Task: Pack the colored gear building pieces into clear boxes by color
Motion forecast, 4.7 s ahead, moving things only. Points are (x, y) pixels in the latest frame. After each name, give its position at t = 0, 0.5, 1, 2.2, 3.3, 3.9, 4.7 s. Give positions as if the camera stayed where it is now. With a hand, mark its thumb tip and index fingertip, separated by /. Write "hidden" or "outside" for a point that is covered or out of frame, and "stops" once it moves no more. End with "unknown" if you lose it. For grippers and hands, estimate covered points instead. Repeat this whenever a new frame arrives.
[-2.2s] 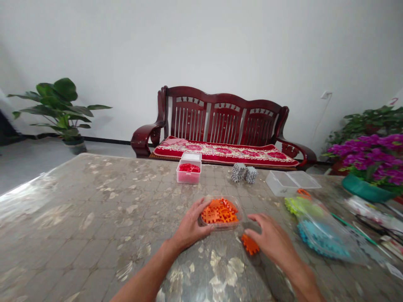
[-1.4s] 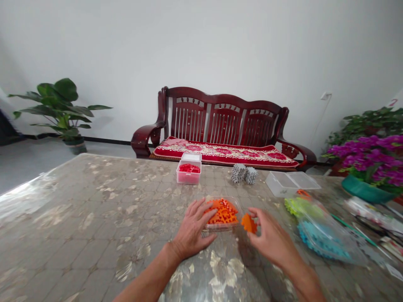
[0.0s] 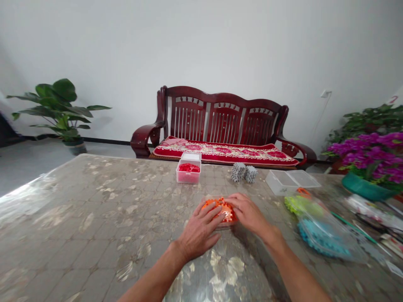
left hand: (218, 234)/(228, 216) (222, 231)/(230, 217) (221, 231)/(230, 216) (214, 222)/(221, 207) (209, 231)/(205, 195) (212, 227)/(208, 197) (212, 226)/(209, 197)
right hand: (236, 208)/(222, 203) (237, 206)/(225, 202) (232, 205)/(223, 205) (241, 206)/(233, 204) (245, 211)/(230, 196) (246, 212)/(228, 199) (239, 213)/(223, 204)

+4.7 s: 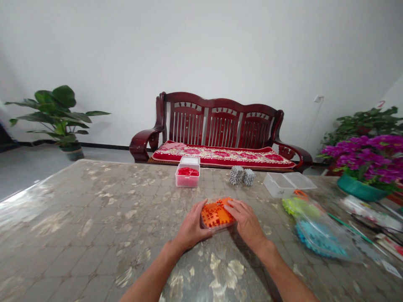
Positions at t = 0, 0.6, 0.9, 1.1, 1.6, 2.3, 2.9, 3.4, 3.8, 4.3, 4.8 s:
clear tub of orange gears: (217, 216) (219, 212) (221, 212) (221, 210) (222, 208) (223, 207) (227, 207) (226, 200) (220, 184) (219, 179) (219, 179)
left hand: (211, 230)/(208, 200) (210, 226)/(202, 197) (208, 221)/(202, 199) (207, 218)/(204, 206) (208, 216)/(206, 212) (206, 210)/(207, 211) (212, 216)/(213, 213) (214, 205)/(213, 208) (210, 190)/(211, 192) (208, 195)/(212, 192) (204, 214)/(209, 214)
right hand: (238, 215)/(222, 207) (266, 226)/(253, 208) (255, 231)/(251, 215) (239, 228)/(240, 212) (236, 221)/(236, 215) (239, 220)/(235, 213) (242, 223)/(235, 213) (243, 225)/(236, 212) (244, 225)/(237, 213) (263, 203)/(259, 192) (272, 184)/(273, 183)

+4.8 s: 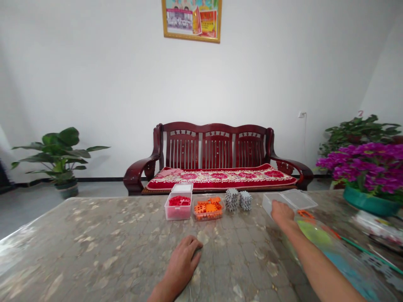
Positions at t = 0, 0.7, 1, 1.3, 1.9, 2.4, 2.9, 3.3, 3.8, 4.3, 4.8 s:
clear box with hinged lid: (278, 205) (216, 260) (213, 262) (202, 257) (203, 254) (203, 254) (203, 254) (203, 254) (205, 263) stops
stack of grey gears: (246, 201) (246, 201) (246, 201) (246, 201) (246, 201) (248, 201) (247, 201) (248, 215) (242, 259) (239, 261) (239, 261)
grey gear piece: hidden hidden hidden hidden hidden hidden hidden hidden hidden (239, 253) (256, 244)
left hand: (197, 253)/(203, 252) (183, 235)/(189, 225) (197, 250)/(201, 232) (191, 244)/(198, 234) (194, 273)/(194, 245) (192, 270)/(194, 249) (194, 270)/(195, 252) (191, 271)/(196, 254) (191, 285)/(199, 278) (195, 277)/(199, 251) (194, 280)/(199, 263)
right hand: (271, 206)/(272, 205) (243, 265)/(231, 273) (233, 248)/(229, 264) (222, 251)/(211, 265) (246, 211)/(240, 190) (243, 209)/(259, 196) (247, 209)/(256, 198) (249, 224)/(255, 208) (250, 278)/(246, 239) (244, 269)/(239, 233) (257, 254)/(257, 230)

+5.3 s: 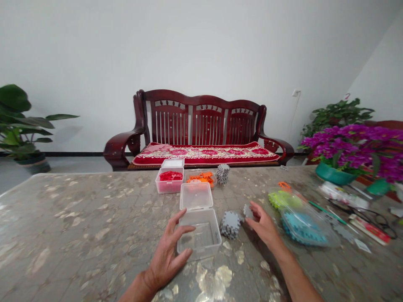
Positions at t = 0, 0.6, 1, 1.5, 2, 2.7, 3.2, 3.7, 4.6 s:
grey gear piece: (249, 211) (232, 219) (225, 270) stops
grey gear piece: hidden hidden (237, 218) (235, 218) (234, 218) (194, 226) (191, 238) hidden hidden
grey gear piece: hidden hidden hidden hidden hidden hidden hidden (213, 221) (199, 234)
left hand: (190, 245)/(193, 231) (190, 246)/(193, 229) (190, 246)/(193, 229) (190, 246)/(193, 229) (190, 246)/(194, 229) (192, 250)/(187, 213) stops
right hand: (246, 218)/(248, 202) (236, 227)/(231, 209) (237, 226)/(235, 209) (239, 225)/(236, 207) (236, 228)/(236, 207) (205, 235)/(194, 210) (236, 233)/(228, 212) (218, 231)/(207, 208) (237, 224)/(231, 205)

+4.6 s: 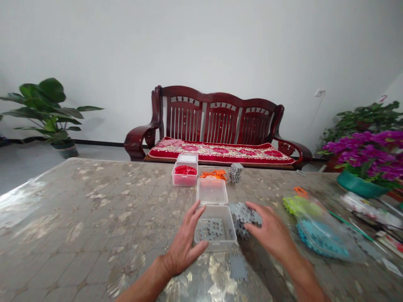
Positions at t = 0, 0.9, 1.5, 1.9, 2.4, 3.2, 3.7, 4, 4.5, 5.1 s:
grey gear piece: (249, 215) (210, 222) (210, 227) hidden hidden hidden hidden hidden hidden hidden
grey gear piece: hidden hidden hidden (242, 221) (240, 212) (210, 227) hidden hidden hidden hidden
grey gear piece: hidden hidden hidden hidden hidden hidden (244, 218) (228, 216) (214, 226) hidden
right hand: (251, 224)/(246, 204) (221, 228)/(211, 207) (238, 214)/(231, 206) (248, 234)/(239, 215) (241, 221)/(235, 200) (248, 232)/(241, 212) (249, 226)/(246, 208) (235, 226)/(226, 198) (248, 225)/(238, 210) (246, 224)/(241, 200)

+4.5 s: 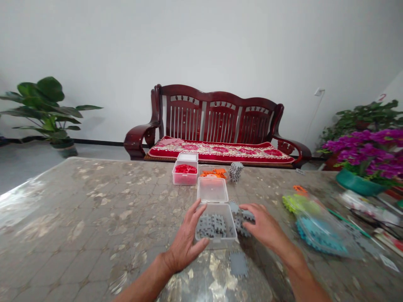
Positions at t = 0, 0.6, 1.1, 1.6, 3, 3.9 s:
stack of grey gears: (242, 223) (242, 223) (242, 224) (241, 224) (246, 238) hidden
grey gear piece: (246, 216) (246, 214) (217, 225) hidden hidden hidden
right hand: (248, 223)/(238, 208) (246, 222)/(241, 199) (226, 215)/(219, 201) (247, 233)/(238, 213) (243, 255)/(234, 229) unknown

